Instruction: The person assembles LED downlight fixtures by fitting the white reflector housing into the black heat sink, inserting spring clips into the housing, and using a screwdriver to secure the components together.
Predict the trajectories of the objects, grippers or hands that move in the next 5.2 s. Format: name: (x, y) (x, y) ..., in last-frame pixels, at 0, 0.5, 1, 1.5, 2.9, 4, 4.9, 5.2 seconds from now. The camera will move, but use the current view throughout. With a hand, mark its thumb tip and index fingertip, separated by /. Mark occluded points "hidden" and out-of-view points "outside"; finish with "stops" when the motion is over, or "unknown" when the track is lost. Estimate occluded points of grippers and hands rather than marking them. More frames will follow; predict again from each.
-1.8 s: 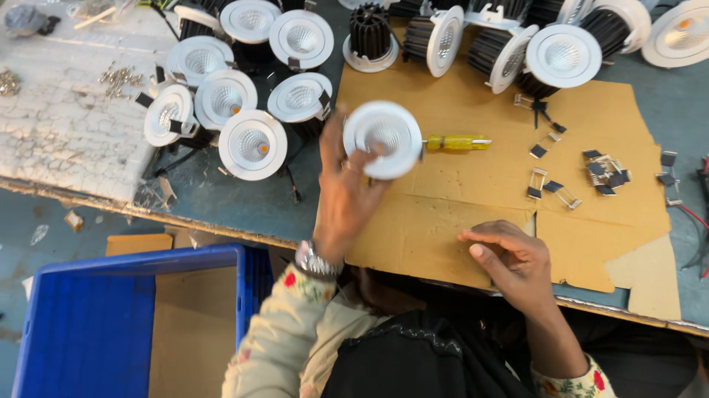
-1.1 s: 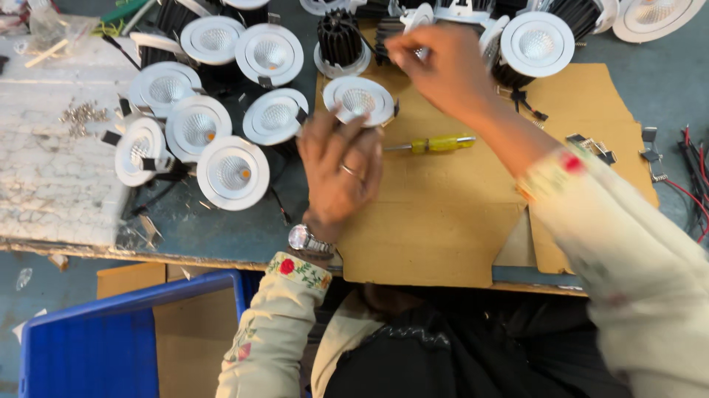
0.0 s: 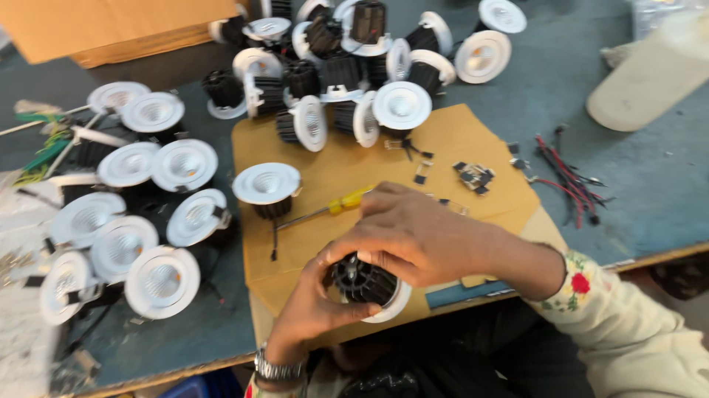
white downlight with black finned heat sink: (369, 283) (405, 271) (402, 274) (402, 274) (402, 274) (444, 262) (433, 259) (435, 254)
metal spring clip with black tip: (452, 207) (452, 203) (459, 282) (425, 347) hidden (430, 300) (433, 305) (434, 293)
left hand: (378, 306)/(362, 239) (431, 300)/(382, 240) (451, 299)/(438, 288) (432, 328)/(400, 334) (443, 331)/(421, 352) (442, 296)/(444, 263) (445, 280)/(442, 265) (446, 279)/(443, 269)
right hand: (368, 255)/(342, 246) (458, 209)/(464, 201) (462, 283)/(463, 257) (430, 332)/(429, 325) (439, 352)/(442, 334) (435, 302)/(429, 306) (431, 307)/(431, 309) (436, 296)/(442, 292)

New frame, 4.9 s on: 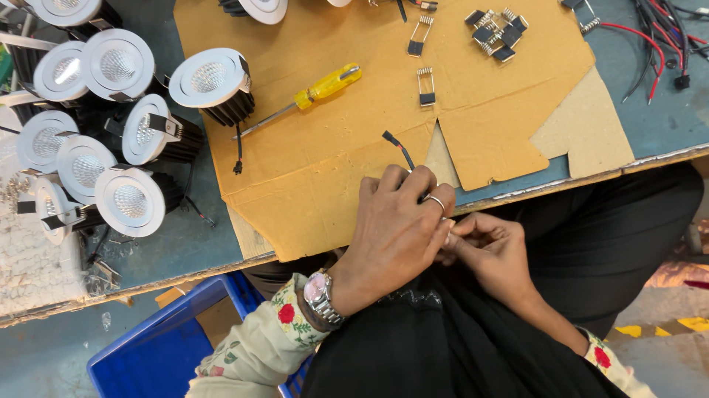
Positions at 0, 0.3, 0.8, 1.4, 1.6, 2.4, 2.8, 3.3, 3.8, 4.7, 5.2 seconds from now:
white downlight with black finned heat sink: (419, 210) (420, 205) (427, 212) (429, 207) (432, 205) (442, 204) (442, 203) (442, 201) (444, 204) (446, 208) (430, 188)
left hand: (448, 223)/(444, 205) (447, 223)/(443, 212) (439, 225)/(439, 214) (445, 221)/(449, 207) (445, 220)/(449, 207) (459, 198)/(462, 189) (456, 195)/(459, 188) (459, 190)/(463, 184) (463, 194)/(467, 188) (472, 201)/(471, 190) (456, 188)/(440, 153)
right hand: (447, 236)/(447, 237) (450, 227)/(458, 220) (451, 223)/(457, 227) (459, 215)/(463, 211) (459, 212)/(462, 210) (465, 223)/(472, 223) (466, 230)/(477, 227) (467, 227)/(473, 222) (464, 224)/(471, 224) (469, 234)/(477, 227) (456, 227)/(453, 223)

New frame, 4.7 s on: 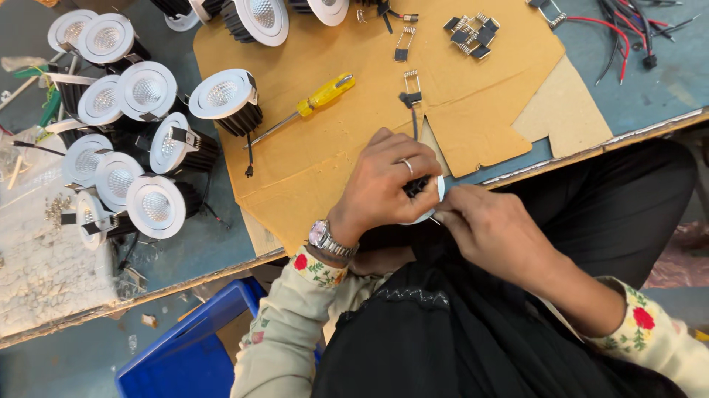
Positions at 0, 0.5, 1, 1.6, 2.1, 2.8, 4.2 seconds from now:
white downlight with black finned heat sink: (417, 189) (404, 172) (403, 170) (363, 150) (356, 169) (355, 176) (355, 176)
metal spring clip with black tip: (435, 219) (425, 213) (419, 210) hidden hidden hidden hidden
tangled bunch of spring clips: (472, 35) (472, 35) (472, 35) (472, 35) (449, 69) (436, 80) (446, 57)
left hand: (438, 181)/(435, 170) (424, 171)/(407, 140) (423, 175)/(407, 140) (350, 190)/(378, 159) (357, 168)/(370, 138) (382, 133)/(376, 115) (439, 235)/(427, 246)
right hand: (441, 214)/(448, 207) (432, 211)/(430, 208) (424, 212)/(420, 220) (479, 163)/(481, 159) (441, 74)/(437, 53) (445, 62)/(445, 53) (452, 252)/(451, 228)

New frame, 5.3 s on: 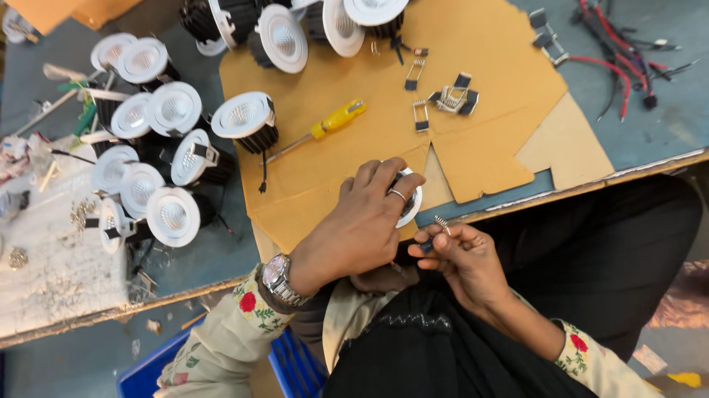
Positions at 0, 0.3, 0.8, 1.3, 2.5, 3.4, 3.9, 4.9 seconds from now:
white downlight with black finned heat sink: (398, 199) (403, 205) (403, 197) (394, 199) (401, 200) (393, 189) (393, 189) (403, 178)
metal spring clip with black tip: (435, 233) (436, 229) (438, 229) (437, 231) (425, 220) (416, 214) (407, 220) hidden
yellow-handled screwdriver: (318, 130) (318, 130) (318, 130) (318, 130) (318, 130) (321, 124) (345, 185) (398, 240)
left hand: (395, 228)/(417, 179) (403, 245)/(425, 193) (423, 239)/(430, 199) (434, 222)/(422, 202) (419, 225)/(425, 203) (349, 106)/(335, 89) (306, 172)/(349, 165) (420, 240)/(414, 222)
right hand: (440, 237)/(432, 237) (442, 235)/(433, 233) (440, 239)/(433, 238) (432, 241)/(428, 246) (432, 232)/(444, 225) (412, 221)/(422, 216) (408, 230)/(418, 224) (423, 226)/(431, 218)

